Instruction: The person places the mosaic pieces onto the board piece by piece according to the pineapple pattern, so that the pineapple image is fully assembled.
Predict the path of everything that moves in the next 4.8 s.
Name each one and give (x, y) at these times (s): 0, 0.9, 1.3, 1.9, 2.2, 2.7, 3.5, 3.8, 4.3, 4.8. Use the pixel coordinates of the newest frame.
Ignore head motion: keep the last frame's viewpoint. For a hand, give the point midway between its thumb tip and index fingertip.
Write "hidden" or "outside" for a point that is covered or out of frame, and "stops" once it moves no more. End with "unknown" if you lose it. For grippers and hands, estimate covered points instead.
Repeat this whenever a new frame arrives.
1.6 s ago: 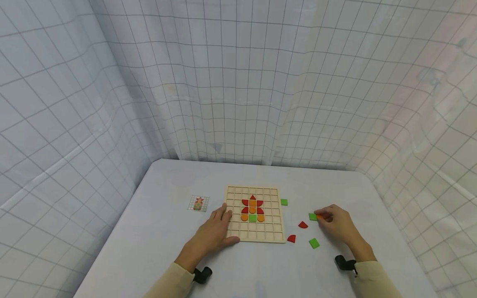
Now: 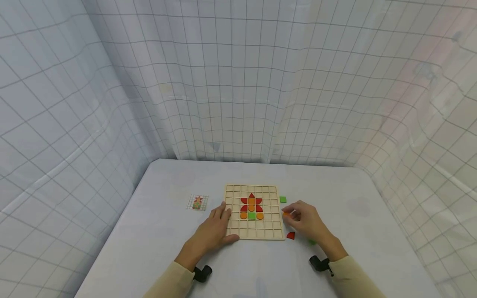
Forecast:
orange round tile: (286, 214) (257, 223) (253, 224) stops
right hand: (277, 215) (246, 227) (245, 226) (242, 226) (243, 225) (262, 207) (274, 200) stops

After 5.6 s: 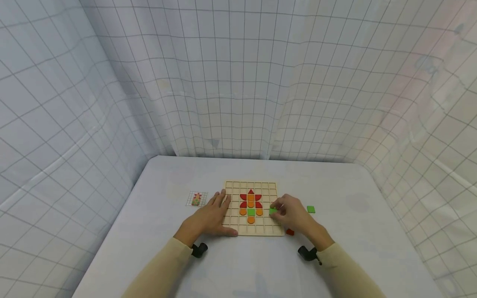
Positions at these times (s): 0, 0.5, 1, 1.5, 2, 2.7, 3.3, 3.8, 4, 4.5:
green square tile: (273, 211) (266, 219) (262, 220) stops
right hand: (264, 213) (257, 221) (253, 223) (250, 223) (251, 223) (272, 210) (293, 207) (301, 211) stops

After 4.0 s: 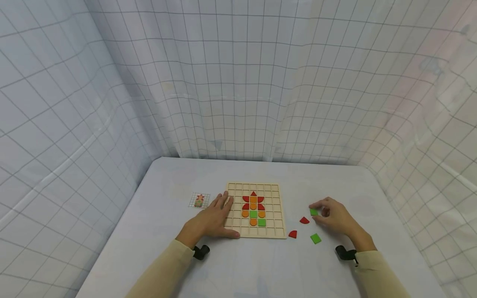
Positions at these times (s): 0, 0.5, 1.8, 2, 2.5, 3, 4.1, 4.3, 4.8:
green square tile: (315, 212) (313, 212) (276, 212) (267, 216) (250, 222) (247, 222) stops
right hand: (304, 214) (304, 214) (267, 214) (258, 217) (242, 223) (239, 224) (237, 223) (244, 221) (269, 222)

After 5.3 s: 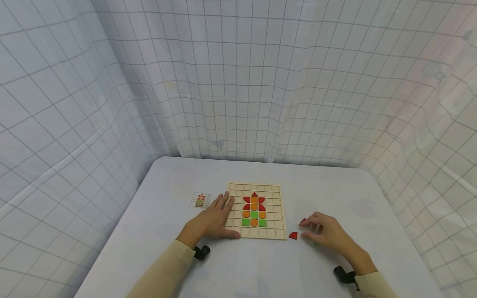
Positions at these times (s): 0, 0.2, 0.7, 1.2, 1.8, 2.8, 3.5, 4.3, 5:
green square tile: (316, 240) (316, 240) (316, 240) (309, 235) (282, 229) (257, 232) stops
right hand: (293, 232) (300, 237) (306, 241) (300, 237) (274, 230) (249, 235) (245, 234) (254, 229) (282, 220)

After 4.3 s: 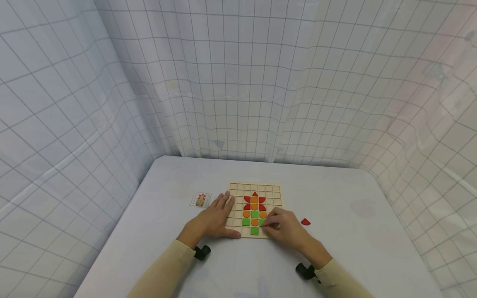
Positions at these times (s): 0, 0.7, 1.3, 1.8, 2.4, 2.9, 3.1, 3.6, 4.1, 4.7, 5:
red quarter-circle tile: (306, 222) (306, 222) (305, 221) (304, 220) (294, 219) (277, 224) (271, 228) (267, 231) (264, 232) stops
right hand: (255, 229) (282, 220) (294, 221) (293, 221) (282, 220) (266, 227) (260, 231) (257, 234) (256, 233) stops

